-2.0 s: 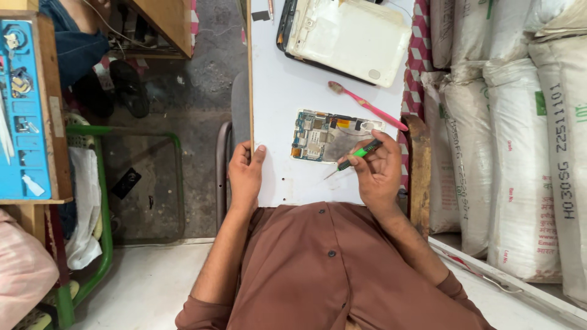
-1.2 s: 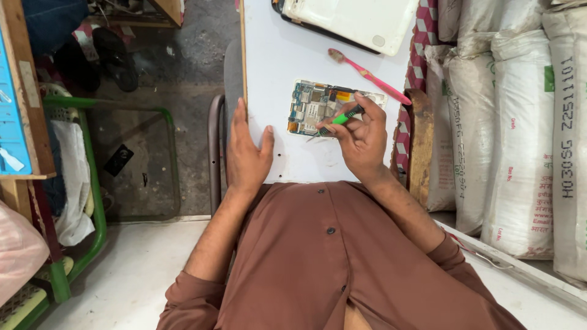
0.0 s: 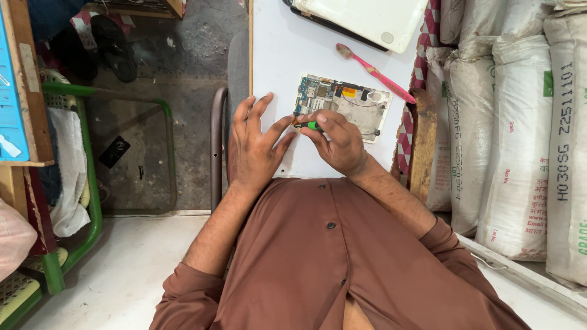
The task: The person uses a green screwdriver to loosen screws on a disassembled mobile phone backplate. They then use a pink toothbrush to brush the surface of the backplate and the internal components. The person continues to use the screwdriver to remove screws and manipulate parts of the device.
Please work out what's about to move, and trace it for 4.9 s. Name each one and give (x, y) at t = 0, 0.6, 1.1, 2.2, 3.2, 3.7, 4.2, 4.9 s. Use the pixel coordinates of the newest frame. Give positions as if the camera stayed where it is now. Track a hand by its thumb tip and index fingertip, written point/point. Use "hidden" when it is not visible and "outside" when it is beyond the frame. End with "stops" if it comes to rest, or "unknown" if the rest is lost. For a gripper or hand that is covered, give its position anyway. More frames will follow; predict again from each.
left hand: (293, 135)/(293, 119) (294, 137)/(286, 127) (288, 136)/(283, 127) (287, 132)/(278, 112) (289, 133)/(278, 112) (287, 130)/(280, 116) stops
right hand: (302, 130)/(319, 117) (301, 134)/(316, 119) (288, 138)/(288, 129) (295, 131)/(282, 124) (285, 147)/(274, 132) (288, 135)/(280, 118) (296, 132)/(285, 125) (291, 138)/(286, 121)

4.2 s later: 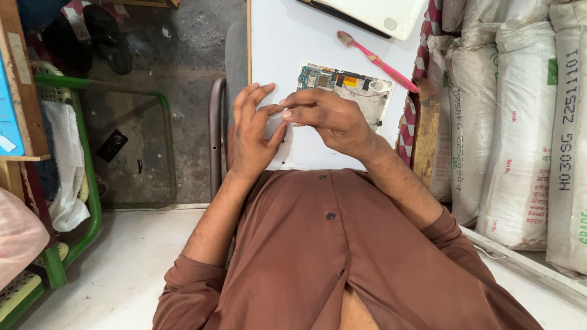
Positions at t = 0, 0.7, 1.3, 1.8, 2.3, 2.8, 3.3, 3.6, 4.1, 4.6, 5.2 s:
left hand: (284, 122)/(280, 110) (285, 121)/(280, 111) (284, 121)/(282, 118) (285, 122)/(282, 118) (284, 122)/(281, 118) (286, 126)/(283, 118) (290, 135)/(286, 120) (291, 137)/(286, 120) (290, 135)/(285, 126) (288, 136)/(284, 131) (293, 138)/(289, 125)
right hand: (295, 123)/(284, 115) (290, 130)/(285, 111) (293, 117)/(284, 106) (294, 119)/(293, 102) (297, 124)/(291, 115) (299, 133)/(293, 115) (293, 135)/(295, 119) (292, 139)/(288, 125) (288, 148)/(289, 126) (292, 136)/(285, 125) (294, 142)/(286, 126)

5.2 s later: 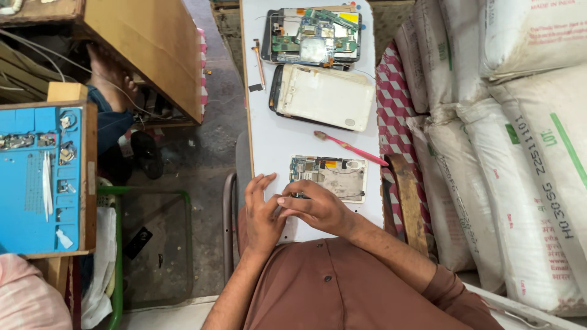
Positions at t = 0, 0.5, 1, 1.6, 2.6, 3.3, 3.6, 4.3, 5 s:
green and black screwdriver: (297, 195) (302, 194) (297, 197) hidden hidden (283, 204) (293, 196) hidden hidden
left hand: (291, 207)/(286, 197) (288, 204)/(286, 193) (286, 205)/(286, 193) (286, 206)/(282, 197) (287, 205)/(284, 195) (281, 201)/(283, 195) (285, 204)/(283, 194) stops
right hand: (290, 211)/(281, 201) (297, 202)/(279, 200) (296, 207)/(278, 205) (292, 208)/(276, 205) (288, 214)/(280, 200) (290, 208)/(272, 212) (288, 207)/(274, 204) (287, 208)/(275, 200) (285, 211)/(273, 203)

